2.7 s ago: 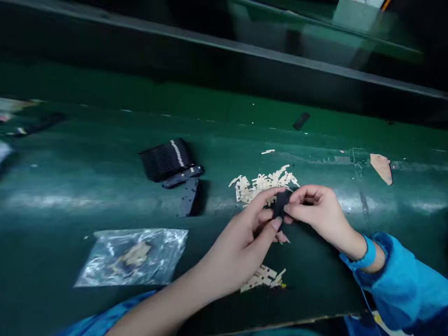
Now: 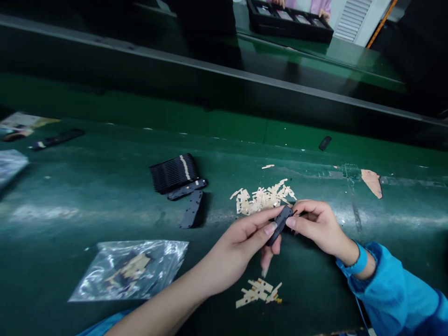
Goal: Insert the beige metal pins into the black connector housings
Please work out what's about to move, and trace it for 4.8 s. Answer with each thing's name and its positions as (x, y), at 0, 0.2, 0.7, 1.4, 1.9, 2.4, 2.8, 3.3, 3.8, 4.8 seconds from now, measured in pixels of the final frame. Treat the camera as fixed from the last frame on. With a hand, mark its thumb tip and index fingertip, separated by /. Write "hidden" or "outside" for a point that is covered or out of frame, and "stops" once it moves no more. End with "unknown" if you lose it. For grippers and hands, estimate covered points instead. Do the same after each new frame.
black connector housing: (279, 225) (278, 226) (280, 226) (283, 231) (281, 222) (283, 221) (302, 146) hidden hidden hidden
small beige and black pin strip: hidden hidden hidden hidden hidden hidden hidden (264, 289) (272, 272) (274, 218)
left hand: (280, 224)/(290, 207) (279, 223)/(290, 210) (282, 226)/(294, 223) (283, 233)/(296, 234) (270, 227)/(290, 216) (277, 221)/(287, 207) (257, 206)/(263, 194) (261, 290)/(263, 299) (268, 272)/(268, 289) (276, 209)/(269, 219)
right hand: (284, 222)/(291, 226) (284, 222)/(291, 217) (293, 209)/(298, 213) (291, 217)/(297, 214) (286, 219)/(294, 234) (278, 228)/(289, 232) (300, 176)/(305, 178) (285, 285)/(285, 291) (280, 269)/(290, 271) (275, 225)/(275, 232)

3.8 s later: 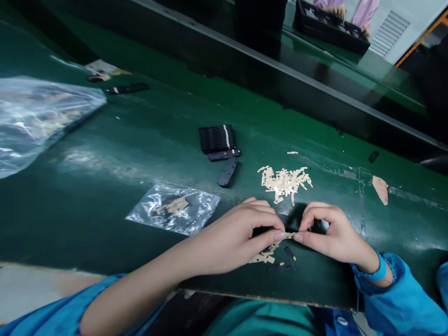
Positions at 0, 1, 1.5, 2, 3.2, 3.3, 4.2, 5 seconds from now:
small beige and black pin strip: (288, 236) (297, 192) (294, 193) (296, 196) (295, 199) (296, 199) (293, 186) (299, 198)
left hand: (286, 234)/(282, 249) (301, 185)/(292, 192) (285, 190)/(294, 198) (289, 204)/(294, 200) (290, 200)/(292, 211) (290, 201)/(292, 212) (286, 181)/(290, 176) (299, 204)/(297, 210)
right hand: (294, 236)/(302, 239) (297, 199)/(296, 205) (298, 194)/(293, 201) (303, 197)/(301, 206) (301, 199)/(294, 206) (301, 200)/(294, 208) (300, 189)/(299, 194) (302, 194)/(304, 200)

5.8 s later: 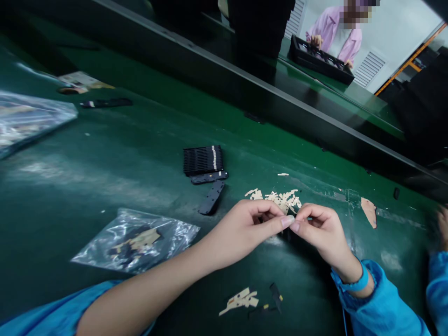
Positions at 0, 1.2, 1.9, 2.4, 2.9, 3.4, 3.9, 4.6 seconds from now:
black connector housing: (212, 197) hidden (271, 215) (276, 220) stops
small beige and black pin strip: (290, 227) (281, 229) (284, 221) (281, 221) stops
left hand: (292, 221)/(285, 234) (238, 192)/(232, 194) (275, 228)/(273, 195) (275, 235)/(279, 204) (275, 236)/(279, 206) stops
right hand: (287, 228)/(294, 229) (281, 224)/(282, 228) (283, 217)/(284, 223) (282, 218)/(282, 222) (283, 219)/(282, 222) (282, 219)/(282, 223) stops

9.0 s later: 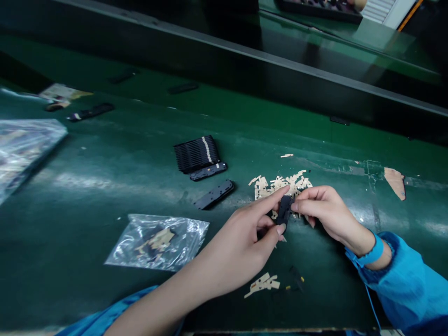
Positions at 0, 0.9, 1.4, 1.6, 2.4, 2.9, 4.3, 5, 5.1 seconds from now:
black connector housing: (284, 210) (276, 205) (279, 204) (279, 203) (281, 205) (280, 203) (281, 213) stops
small beige and black pin strip: (290, 209) (292, 210) (293, 220) (294, 219) (294, 225) (294, 224) (288, 210) stops
left hand: (283, 226)/(286, 188) (278, 218)/(287, 187) (292, 210)/(295, 204) (294, 211)/(296, 203) (295, 213)/(294, 200) (294, 214)/(293, 199) (281, 226)/(288, 186) (281, 227)/(291, 188) (281, 228)/(292, 189)
right hand: (287, 208)/(293, 213) (288, 210)/(293, 213) (289, 225)/(294, 222) (289, 225)/(294, 223) (290, 231)/(295, 224) (288, 234)/(294, 226) (288, 212)/(293, 214) stops

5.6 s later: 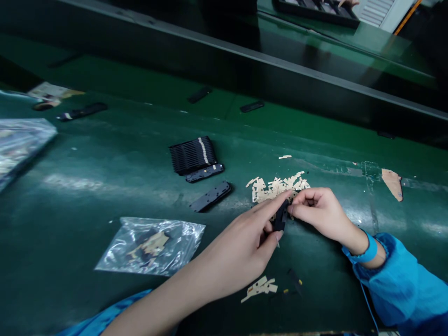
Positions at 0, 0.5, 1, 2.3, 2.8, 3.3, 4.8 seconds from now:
black connector housing: (281, 217) (281, 217) (281, 218) (281, 217) (285, 209) (284, 206) (286, 204)
left hand: (279, 230)/(292, 191) (280, 231)/(292, 192) (282, 232)/(291, 191) (281, 231)/(288, 191) (283, 223)/(288, 188) (283, 211)/(284, 198) (283, 213)/(294, 202)
right hand: (288, 211)/(292, 216) (288, 213)/(291, 215) (288, 212)/(291, 215) (285, 214)/(293, 209) (278, 217)/(295, 219) (282, 214)/(291, 217) (289, 204)/(291, 207)

